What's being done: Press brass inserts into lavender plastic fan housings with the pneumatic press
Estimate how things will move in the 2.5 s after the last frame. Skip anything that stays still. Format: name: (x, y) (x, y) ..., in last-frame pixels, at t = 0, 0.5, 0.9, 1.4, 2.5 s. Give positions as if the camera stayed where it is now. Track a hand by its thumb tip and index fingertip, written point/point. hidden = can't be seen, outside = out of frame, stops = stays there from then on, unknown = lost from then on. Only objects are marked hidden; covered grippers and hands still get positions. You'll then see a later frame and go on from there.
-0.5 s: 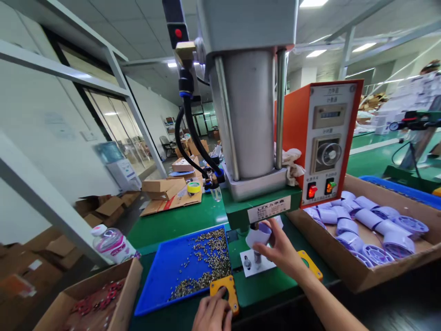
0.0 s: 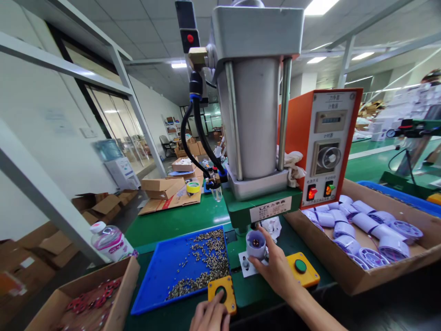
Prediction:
right hand: (257, 255)/(258, 229) (285, 260)/(285, 241) (252, 253)/(257, 222) (252, 254)/(255, 221) (296, 265)/(291, 257)

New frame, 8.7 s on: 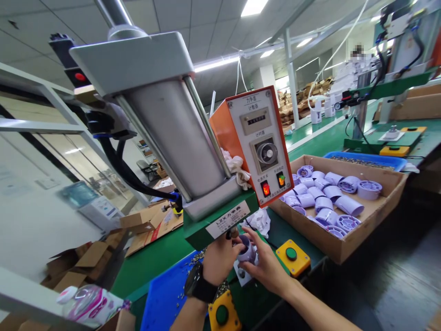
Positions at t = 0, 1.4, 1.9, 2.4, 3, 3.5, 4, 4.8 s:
lavender plastic fan housing: (245, 250) (251, 256) (251, 256) (250, 251) (288, 316) hidden hidden hidden
left hand: (240, 245)/(241, 244) outside/(231, 316) (226, 291)/(228, 288) (221, 282)/(226, 281) (222, 277)/(227, 277) (221, 270)/(225, 275) (219, 277)/(225, 273) outside
right hand: (245, 264)/(241, 229) (294, 268)/(291, 260) (295, 263)/(294, 250) (247, 261)/(249, 227) (282, 325)/(284, 329) (332, 196)/(332, 191) unknown

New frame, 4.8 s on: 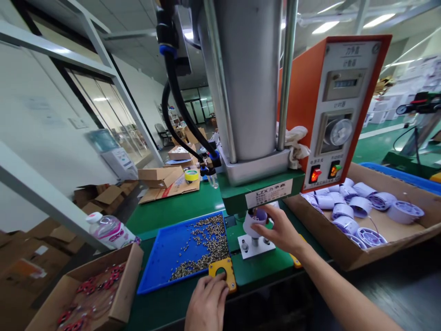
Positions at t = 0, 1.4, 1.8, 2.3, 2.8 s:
lavender plastic fan housing: (256, 222) (253, 232) (251, 228) stops
left hand: (226, 287)/(230, 286) (222, 257)/(227, 257) (231, 228)/(233, 229) (250, 223)/(251, 223) (251, 223)/(252, 222)
right hand: (253, 224)/(250, 214) (269, 241)/(270, 220) (247, 236)/(252, 209) stops

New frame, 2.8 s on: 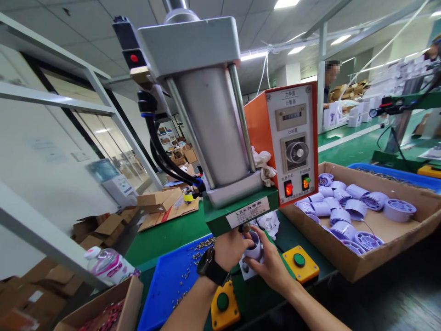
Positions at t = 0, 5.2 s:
left hand: (249, 242)/(250, 241) (228, 323)/(231, 322)
right hand: (248, 259)/(250, 227) (301, 276)/(299, 262)

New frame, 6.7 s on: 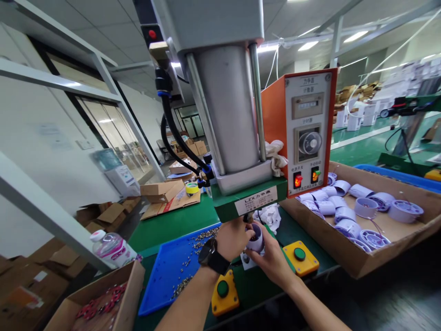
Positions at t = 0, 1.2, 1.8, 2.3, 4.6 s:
lavender plastic fan housing: (255, 238) (254, 241) (254, 241) (265, 251) hidden
left hand: (250, 230)/(250, 231) (228, 297)/(233, 284) (224, 255)/(226, 259) (222, 254)/(226, 259) (227, 306)/(231, 302)
right hand: (249, 248)/(251, 221) (301, 264)/(296, 255) (266, 245)/(268, 218) (256, 263)/(268, 231) (247, 240)/(245, 225)

